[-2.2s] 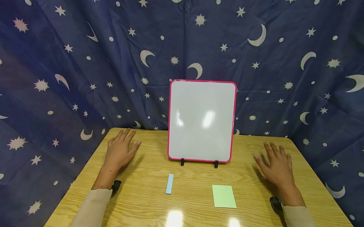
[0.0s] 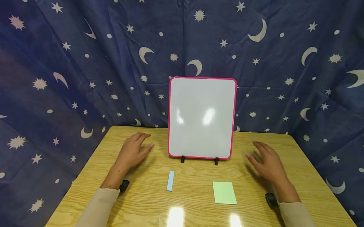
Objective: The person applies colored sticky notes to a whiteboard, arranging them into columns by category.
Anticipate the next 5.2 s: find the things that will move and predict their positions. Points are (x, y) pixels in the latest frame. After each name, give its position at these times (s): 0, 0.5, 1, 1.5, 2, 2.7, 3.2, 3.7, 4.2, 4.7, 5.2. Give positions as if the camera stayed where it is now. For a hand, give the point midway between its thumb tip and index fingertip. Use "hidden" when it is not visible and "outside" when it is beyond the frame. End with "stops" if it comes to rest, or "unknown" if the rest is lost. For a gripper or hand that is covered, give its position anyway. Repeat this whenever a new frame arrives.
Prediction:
left hand: (151, 140) (157, 142) (161, 145) (166, 149) (174, 155) (188, 165) (196, 171) (201, 177) (207, 181) (214, 189) (219, 194)
right hand: (250, 149) (245, 150) (242, 151) (239, 152) (233, 155) (226, 162) (222, 170) (221, 178) (220, 186) (221, 194) (220, 195)

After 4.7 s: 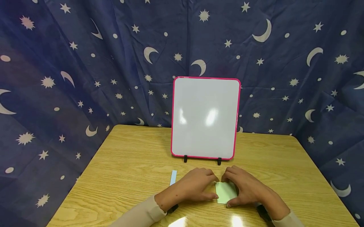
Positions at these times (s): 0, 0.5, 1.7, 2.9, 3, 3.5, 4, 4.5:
light green square sticky note: (226, 192) (226, 192) (229, 190) (230, 187) (230, 185) (226, 186) (227, 187) (226, 183)
left hand: (217, 189) (221, 194) (218, 194) (226, 199) (228, 203) (227, 212) (225, 209) (223, 209)
right hand: (223, 194) (223, 195) (226, 190) (225, 187) stops

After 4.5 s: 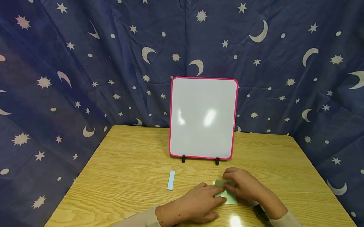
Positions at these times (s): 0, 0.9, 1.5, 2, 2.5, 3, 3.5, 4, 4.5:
light green square sticky note: (224, 183) (223, 179) (222, 177) (222, 175) (225, 166) (225, 161) (224, 160) (222, 158) (220, 155)
left hand: (222, 208) (222, 208) (222, 209) (222, 209) (222, 208) (222, 208) (221, 200) (212, 163) (211, 154)
right hand: (223, 186) (224, 180) (225, 178) (225, 175) (226, 166) (228, 164) (228, 161) (227, 159) (225, 156)

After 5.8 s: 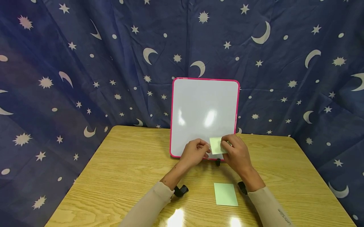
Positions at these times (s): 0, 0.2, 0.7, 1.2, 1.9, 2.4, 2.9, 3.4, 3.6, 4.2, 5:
left hand: (209, 146) (208, 144) (209, 139) (214, 140) (217, 141) stops
right hand: (222, 146) (222, 144) (223, 142) (221, 139) (222, 138) (221, 139) stops

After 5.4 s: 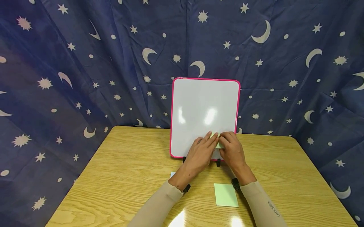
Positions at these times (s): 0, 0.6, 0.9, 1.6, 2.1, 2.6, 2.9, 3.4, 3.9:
left hand: (216, 143) (216, 146) (215, 147) (212, 147) (210, 147) (208, 149) (206, 152) (207, 165) (209, 182)
right hand: (219, 142) (220, 143) (219, 144) (217, 142) (224, 144) (229, 150) (228, 157) (221, 168) (220, 185)

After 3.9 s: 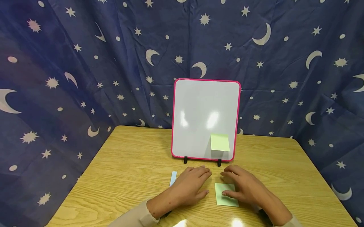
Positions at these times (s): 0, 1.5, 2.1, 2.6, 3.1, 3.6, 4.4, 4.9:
light green square sticky note: (226, 194) (225, 192) (223, 193) (224, 193) (223, 190) (224, 186) (225, 188) (224, 184)
left hand: (209, 182) (213, 198) (218, 197) (220, 191) (221, 186) (229, 209) (222, 207) (222, 207)
right hand: (221, 184) (224, 196) (223, 193) (221, 195) (222, 191) (223, 189) (223, 189) (223, 186)

